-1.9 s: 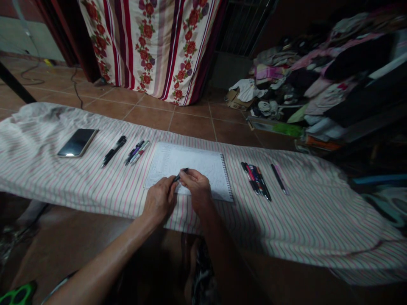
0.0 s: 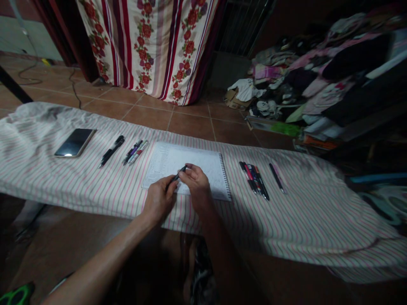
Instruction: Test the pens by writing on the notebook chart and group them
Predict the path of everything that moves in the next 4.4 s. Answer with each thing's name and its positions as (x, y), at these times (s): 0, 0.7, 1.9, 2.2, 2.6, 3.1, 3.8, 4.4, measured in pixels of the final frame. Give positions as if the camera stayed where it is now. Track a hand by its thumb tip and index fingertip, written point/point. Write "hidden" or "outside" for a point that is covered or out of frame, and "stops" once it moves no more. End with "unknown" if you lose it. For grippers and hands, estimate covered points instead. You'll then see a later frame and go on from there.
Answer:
black pen top section: (183, 169) (185, 169) (186, 169) (189, 168) (198, 166) (202, 169) (198, 171) (196, 170)
left hand: (176, 181)/(179, 178) (176, 181)/(178, 179) (175, 182)/(176, 181) (175, 183)/(176, 183) stops
right hand: (180, 171)/(186, 166) (181, 170)/(188, 162) (184, 168)/(189, 163) (188, 167)/(192, 163) (198, 166)/(201, 163) (200, 168)/(204, 163) (198, 174)/(199, 169) (195, 172)/(200, 164)

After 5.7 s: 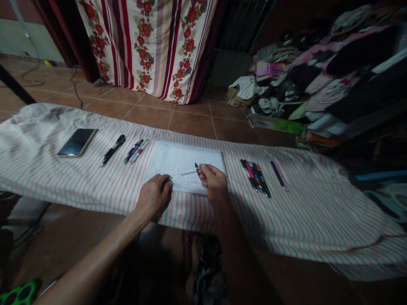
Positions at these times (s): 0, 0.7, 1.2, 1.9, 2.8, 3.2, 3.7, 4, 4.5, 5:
black pen lower barrel: (167, 180) (162, 179) (164, 178) (158, 182) (165, 175) (166, 173) (159, 169) (156, 167) stops
thin pen ink refill: (191, 172) (185, 167) (178, 169) (170, 174) hidden hidden (175, 176) (174, 173) (175, 166) (175, 167)
left hand: (169, 182)/(170, 178) (164, 182)/(165, 176) (166, 180)/(169, 174) (163, 183)/(160, 165) (161, 180)/(164, 175) (161, 178)/(165, 175) (156, 175)/(159, 176) (155, 173)/(156, 173) (152, 173)/(154, 173) (156, 173)/(156, 173)
right hand: (200, 163)/(201, 169) (184, 173)/(182, 167) (182, 176)/(179, 172) (164, 179)/(163, 177) (171, 169)/(173, 168) (172, 168)/(172, 165) (181, 171)/(178, 169) (176, 177)/(176, 174) (174, 171)/(172, 167) (177, 166)/(176, 165)

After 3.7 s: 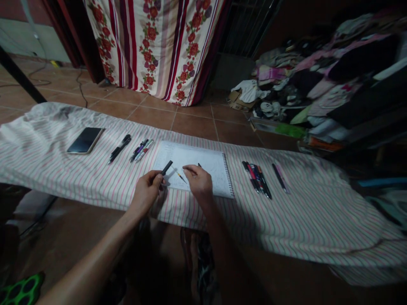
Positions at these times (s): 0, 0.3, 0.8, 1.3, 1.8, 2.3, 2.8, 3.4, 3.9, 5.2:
black pen lower barrel: (165, 169) (163, 167) (160, 167) (163, 167) (167, 168) (174, 173) (180, 177) stops
thin pen ink refill: (180, 176) (178, 174) (179, 167) (181, 167) (197, 159) (210, 162) (208, 166) (208, 167) (207, 167) (197, 169)
left hand: (163, 175)/(165, 176) (162, 173)/(162, 173) (159, 173)/(160, 173) (163, 173)/(162, 173) (168, 174)/(166, 170) (173, 178)/(173, 175) (177, 182)/(179, 178) (179, 183)/(181, 179) (180, 183)/(182, 179) (184, 184)/(185, 178)
right hand: (186, 171)/(183, 170) (181, 178)/(180, 175) (178, 171)/(176, 167) (183, 167)/(181, 166) (199, 163)/(199, 159) (214, 162)/(212, 161) (215, 162)/(211, 162) (213, 164)/(210, 163) (210, 164)/(206, 163) (197, 169)/(195, 166)

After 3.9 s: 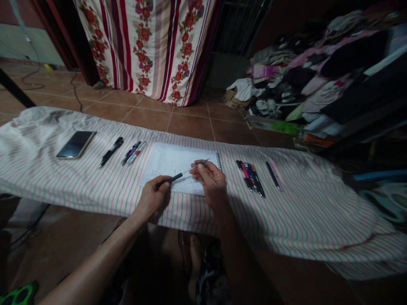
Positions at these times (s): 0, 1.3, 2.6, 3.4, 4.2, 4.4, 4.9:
thin pen ink refill: (196, 167) (187, 169) (187, 168) (185, 169) stops
right hand: (199, 164)/(196, 163) (186, 169)/(185, 166) (188, 168)/(186, 165) (183, 170)/(181, 169) (181, 170)/(181, 167) (180, 171)/(181, 170) (183, 172)/(183, 171)

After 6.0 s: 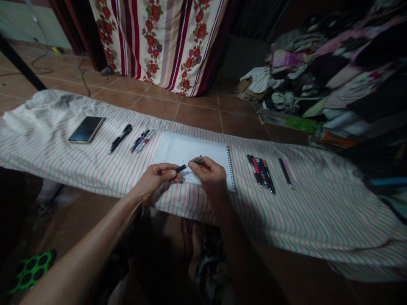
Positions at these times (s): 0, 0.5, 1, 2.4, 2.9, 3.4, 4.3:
black pen lower barrel: (178, 170) (180, 171) (181, 172) (178, 170) (174, 168) (171, 166) (179, 176)
thin pen ink refill: (192, 163) (194, 164) (194, 162) (190, 164) (182, 162) (178, 157) (191, 168)
left hand: (181, 173)/(182, 170) (181, 173)/(182, 172) (183, 175)/(184, 175) (181, 175)/(181, 169) (180, 173)/(182, 170) (177, 170)/(176, 168) (188, 179)/(187, 180)
right hand: (190, 163)/(191, 165) (190, 164)/(191, 165) (191, 163)/(191, 163) (186, 164)/(189, 162) (183, 168)/(186, 155) (205, 163)/(205, 161) (205, 155)/(207, 155)

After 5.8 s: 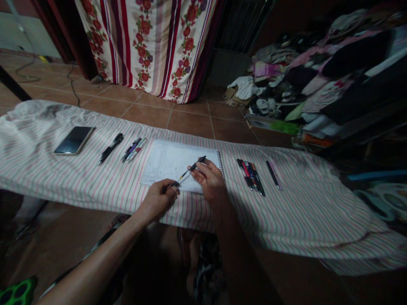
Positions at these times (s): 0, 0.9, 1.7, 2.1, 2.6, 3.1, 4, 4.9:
black pen top section: (198, 163) (200, 161) (197, 163) (193, 163) (187, 166) (182, 167) stops
left hand: (181, 188)/(180, 189) (181, 185)/(181, 177) (181, 186)/(181, 178) (181, 184)/(181, 177) (180, 183)/(180, 181) (178, 183)/(179, 181) (174, 182)/(176, 175) (179, 182)/(179, 175)
right hand: (197, 162)/(199, 160) (199, 160)/(202, 159) (195, 162)/(198, 160) (192, 163)/(195, 161) (185, 167)/(188, 162) (179, 170)/(182, 162) (175, 172)/(178, 171) (179, 170)/(178, 165)

